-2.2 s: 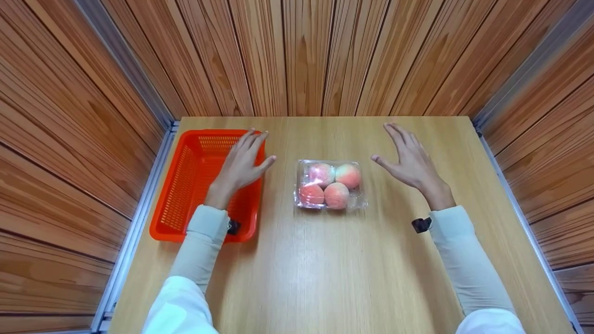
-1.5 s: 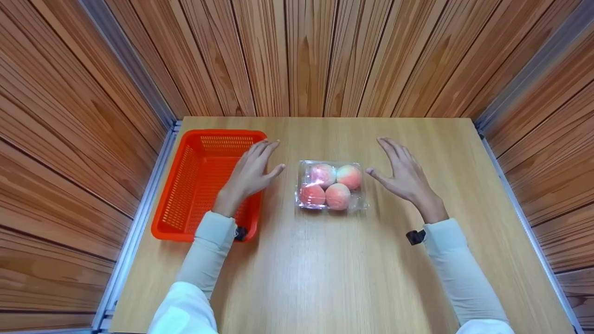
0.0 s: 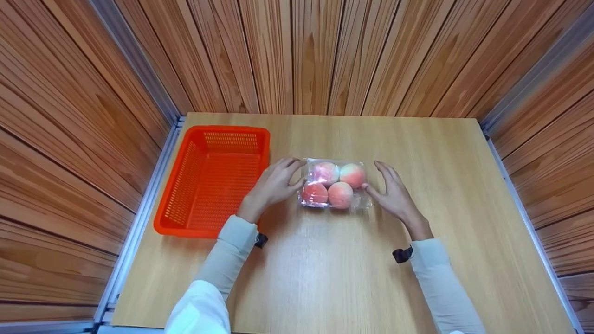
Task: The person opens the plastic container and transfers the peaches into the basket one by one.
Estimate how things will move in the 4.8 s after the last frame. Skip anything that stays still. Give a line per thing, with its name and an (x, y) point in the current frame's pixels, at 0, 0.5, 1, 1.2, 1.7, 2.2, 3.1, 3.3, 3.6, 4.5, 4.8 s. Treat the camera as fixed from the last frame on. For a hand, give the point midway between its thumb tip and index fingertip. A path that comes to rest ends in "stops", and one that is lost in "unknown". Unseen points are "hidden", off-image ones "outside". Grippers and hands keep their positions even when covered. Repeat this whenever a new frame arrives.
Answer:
left hand: (311, 173) (317, 179) (325, 185) (326, 187) (331, 190) (333, 191) stops
right hand: (373, 174) (372, 181) (372, 186) (371, 188) (367, 192) stops

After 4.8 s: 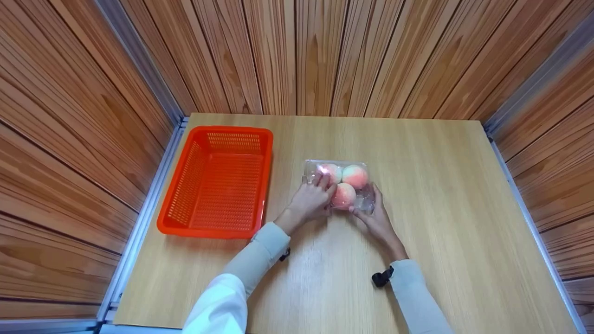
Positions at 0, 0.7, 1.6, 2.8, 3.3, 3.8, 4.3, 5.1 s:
left hand: (337, 195) (336, 196) (336, 193) (337, 192) (337, 192) (337, 183) (337, 175) (338, 167)

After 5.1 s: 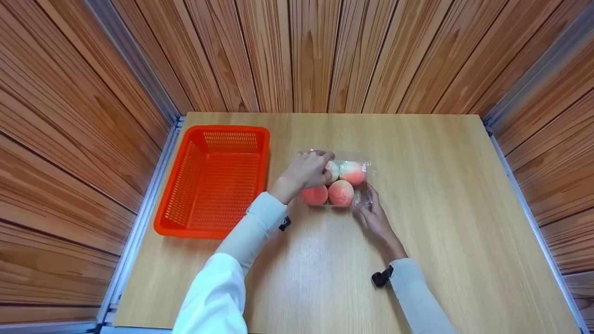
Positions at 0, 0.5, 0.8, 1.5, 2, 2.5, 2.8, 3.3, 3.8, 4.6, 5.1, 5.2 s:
left hand: (335, 164) (333, 157) (330, 150) (326, 139) (323, 134) (320, 129) (317, 129) (316, 129) (320, 141) (327, 153) (330, 163) (330, 166)

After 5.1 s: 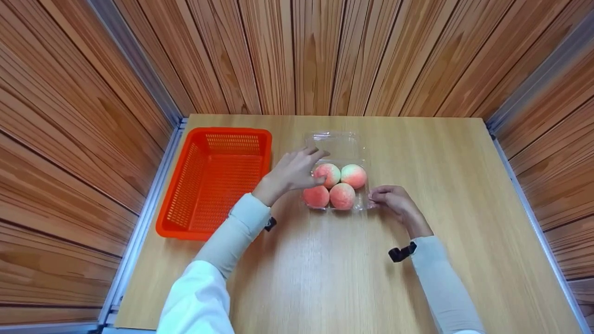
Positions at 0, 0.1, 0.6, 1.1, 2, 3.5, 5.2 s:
left hand: (332, 167) (332, 169) (333, 177) (335, 183) (334, 192) (332, 191) unknown

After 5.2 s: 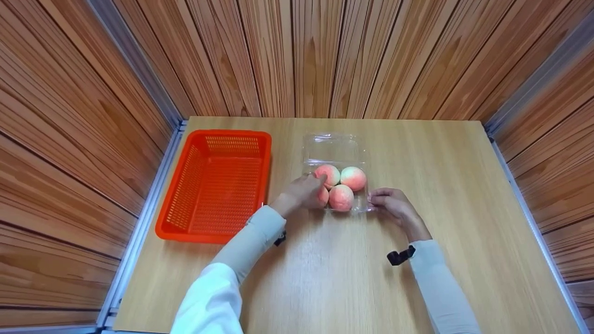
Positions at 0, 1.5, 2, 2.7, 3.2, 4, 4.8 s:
pink peach: hidden (320, 187) (319, 182) (316, 176) (314, 171) (310, 164) (306, 158)

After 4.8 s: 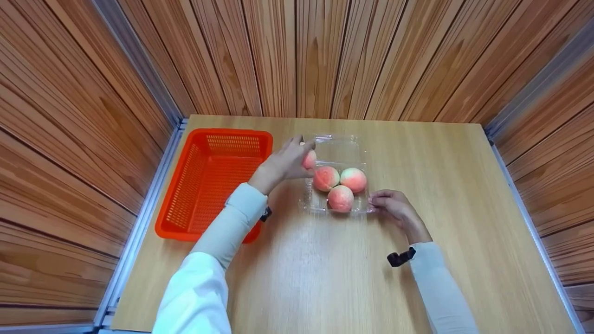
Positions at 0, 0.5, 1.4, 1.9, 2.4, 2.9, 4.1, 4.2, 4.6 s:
pink peach: (307, 159) (304, 156) (296, 152) (290, 150) (287, 148) (282, 146) (269, 143) (268, 143) (264, 143)
left hand: (321, 158) (318, 156) (308, 152) (301, 151) (297, 150) (292, 147) (280, 144) (279, 144) (274, 144)

